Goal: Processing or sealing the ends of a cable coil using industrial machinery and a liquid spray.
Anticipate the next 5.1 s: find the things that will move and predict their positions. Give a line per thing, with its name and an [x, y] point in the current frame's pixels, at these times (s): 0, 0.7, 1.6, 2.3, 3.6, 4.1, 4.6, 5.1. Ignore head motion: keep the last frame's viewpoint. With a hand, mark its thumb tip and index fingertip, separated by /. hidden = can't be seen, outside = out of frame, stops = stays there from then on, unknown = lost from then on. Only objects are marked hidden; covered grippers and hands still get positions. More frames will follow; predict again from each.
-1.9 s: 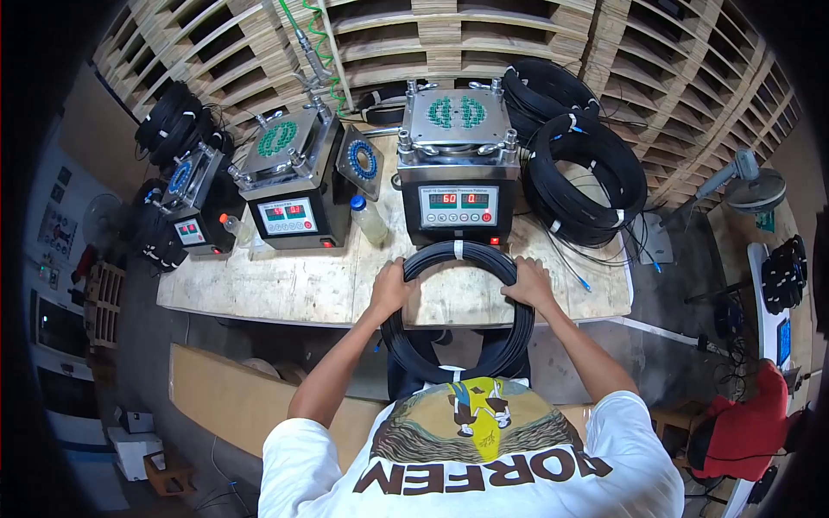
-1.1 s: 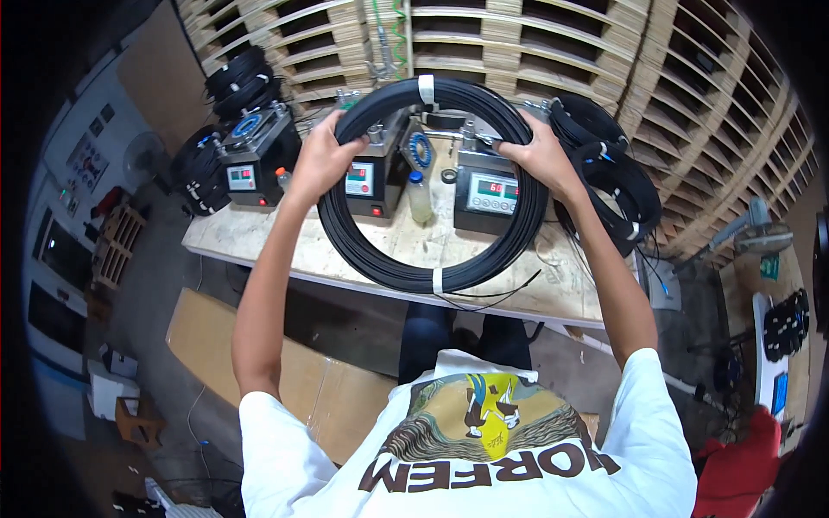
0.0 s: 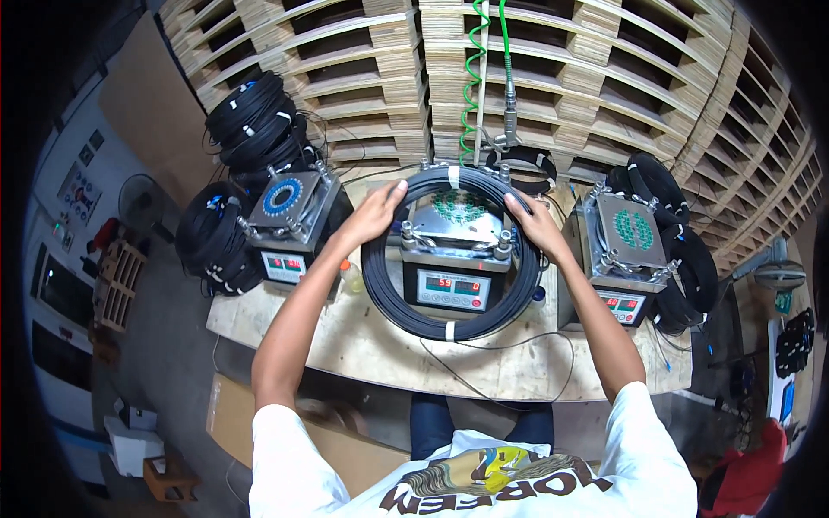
black cable coil with white tape and blue connectors: [451, 253] [455, 258] [458, 256] [448, 280] [448, 262] [457, 258] stops
left hand: [407, 184]/[406, 186] [395, 202]/[406, 198] [427, 332]/[430, 322] [308, 275]/[310, 268] [395, 59]/[410, 58] [412, 115]/[415, 114] [431, 148]/[432, 144] [436, 163]/[440, 158]
right hand: [508, 199]/[509, 190] [512, 218]/[514, 201] [545, 332]/[538, 319] [636, 216]/[632, 209] [519, 62]/[511, 56] [499, 115]/[495, 108] [488, 146]/[485, 136] [485, 182]/[481, 176]

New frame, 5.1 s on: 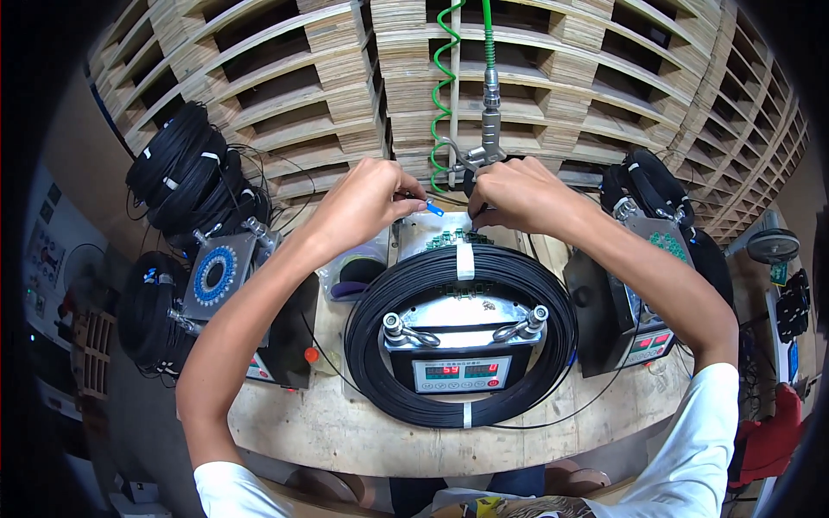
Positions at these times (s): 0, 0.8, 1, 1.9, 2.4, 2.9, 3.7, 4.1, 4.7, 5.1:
left hand: [416, 207]/[419, 197] [418, 215]/[414, 205] [418, 218]/[417, 207] [450, 217]/[452, 208] [451, 214]/[449, 215] [447, 192]/[453, 193] [421, 215]/[460, 211] [423, 216]/[462, 209] [419, 218]/[454, 213] [427, 212]/[462, 209]
right hand: [487, 224]/[480, 215] [476, 219]/[478, 214] [475, 226]/[475, 219] [485, 228]/[477, 219] [481, 230]/[490, 216] [513, 167]/[516, 186] [507, 182]/[506, 189] [522, 189]/[512, 189] [507, 175]/[506, 192] [514, 185]/[506, 180]

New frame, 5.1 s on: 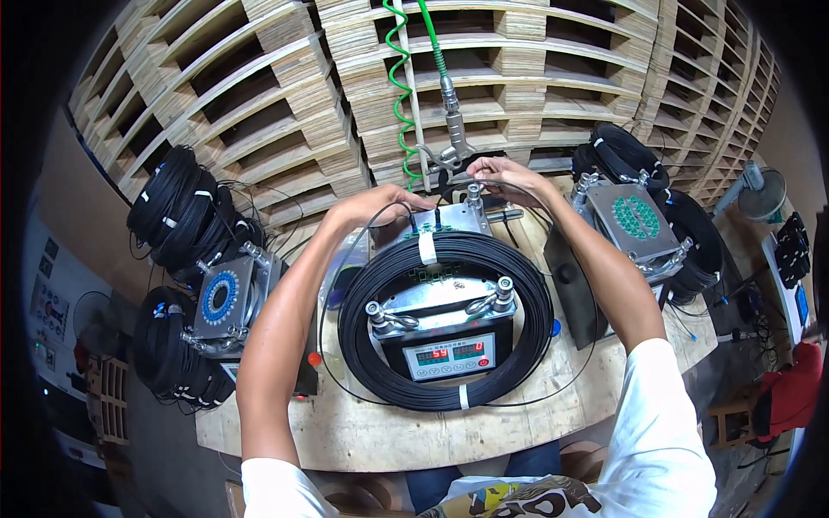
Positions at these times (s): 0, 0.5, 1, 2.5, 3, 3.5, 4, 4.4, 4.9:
left hand: [396, 216]/[428, 209] [384, 176]/[407, 193] [359, 195]/[364, 198] [420, 334]/[399, 311] [363, 339]/[368, 331] [362, 325]/[340, 330] [365, 335]/[343, 335] [364, 333]/[346, 334] [363, 325]/[345, 324]
right hand: [473, 179]/[466, 176] [460, 194]/[461, 165] [464, 193]/[463, 166] [510, 251]/[497, 241] [503, 295]/[492, 276] [504, 296]/[493, 277] [502, 296]/[491, 277] [466, 323]/[475, 297] [520, 297]/[529, 292]

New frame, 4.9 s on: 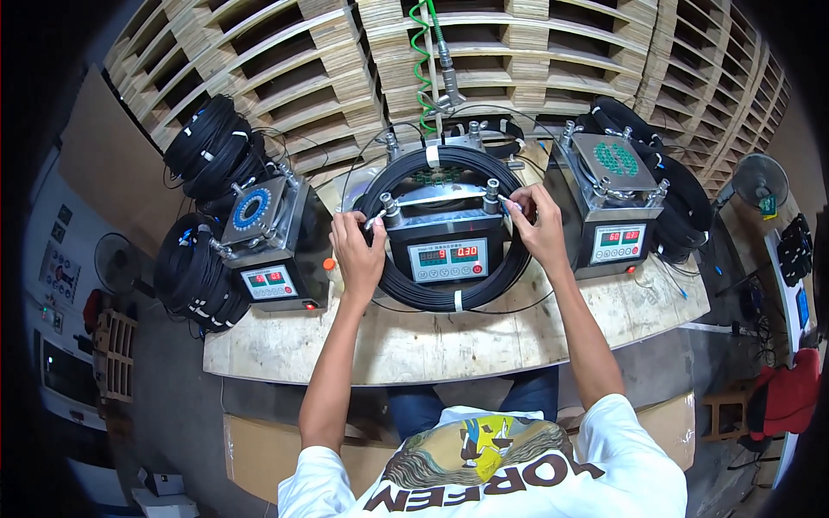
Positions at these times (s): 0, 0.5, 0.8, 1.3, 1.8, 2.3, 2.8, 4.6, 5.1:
left hand: [378, 220]/[363, 222] [377, 218]/[361, 221] [378, 222]/[362, 223] [378, 218]/[361, 220] [378, 222]/[361, 223] [352, 260]/[357, 247] [340, 247]/[335, 236] [371, 157]/[368, 147] [387, 166]/[383, 150]
right hand: [509, 204]/[517, 200] [509, 205]/[517, 196] [507, 208]/[519, 204] [474, 263]/[479, 245] [475, 267]/[474, 252] [544, 266]/[550, 255] [562, 238]/[559, 231] [497, 129]/[501, 137] [489, 139]/[490, 141]

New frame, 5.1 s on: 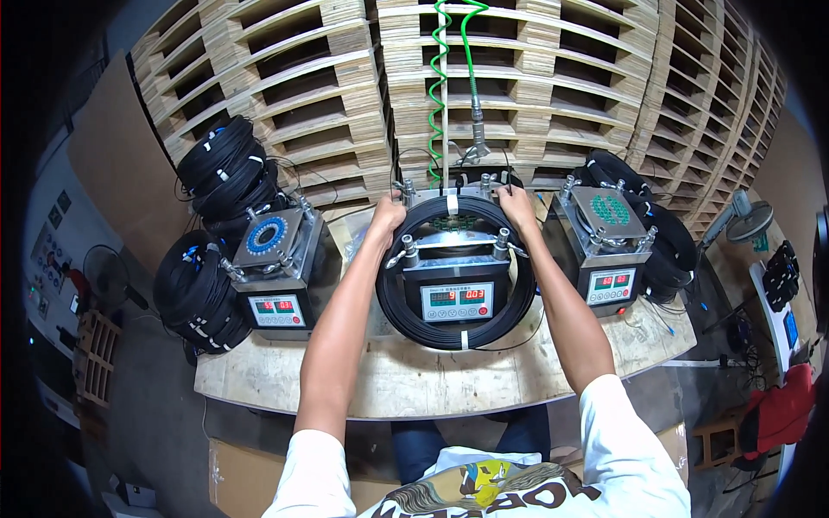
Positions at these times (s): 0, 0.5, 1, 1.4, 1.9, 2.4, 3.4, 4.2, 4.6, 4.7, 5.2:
left hand: [406, 207]/[402, 192] [410, 186]/[395, 182] [397, 184]/[388, 181] [405, 185]/[395, 183] [399, 186]/[393, 184] [405, 184]/[405, 190] [415, 182]/[398, 183] [401, 182]/[398, 190] [401, 180]/[387, 187] [400, 177]/[386, 185] [391, 187]/[387, 193]
right hand: [502, 189]/[501, 191] [492, 180]/[499, 186] [490, 179]/[499, 185] [502, 178]/[505, 194] [497, 189]/[499, 193] [491, 182]/[495, 191] [492, 181]/[497, 187] [495, 184]/[500, 191] [499, 185]/[502, 191] [499, 188]/[502, 192] [505, 162]/[505, 167]

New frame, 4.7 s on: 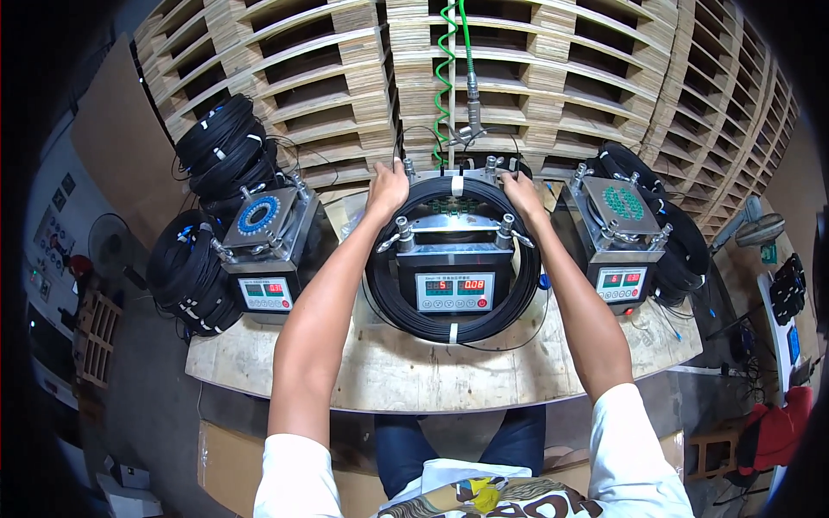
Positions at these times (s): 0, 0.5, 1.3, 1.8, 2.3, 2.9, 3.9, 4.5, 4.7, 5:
left hand: [397, 157]/[383, 165] [386, 168]/[383, 174] [394, 160]/[390, 168] [412, 158]/[409, 161] [413, 160]/[397, 154] [407, 161]/[395, 157] [408, 160]/[407, 166] [385, 148]/[399, 165] [388, 146]/[403, 163] [381, 150]/[397, 167]
right hand: [503, 173]/[506, 178] [510, 146]/[509, 151] [503, 165]/[500, 163] [506, 174]/[499, 173] [501, 166]/[498, 167] [499, 168]/[504, 170] [499, 156]/[506, 167] [506, 148]/[501, 163] [513, 148]/[509, 165] [507, 146]/[501, 164]

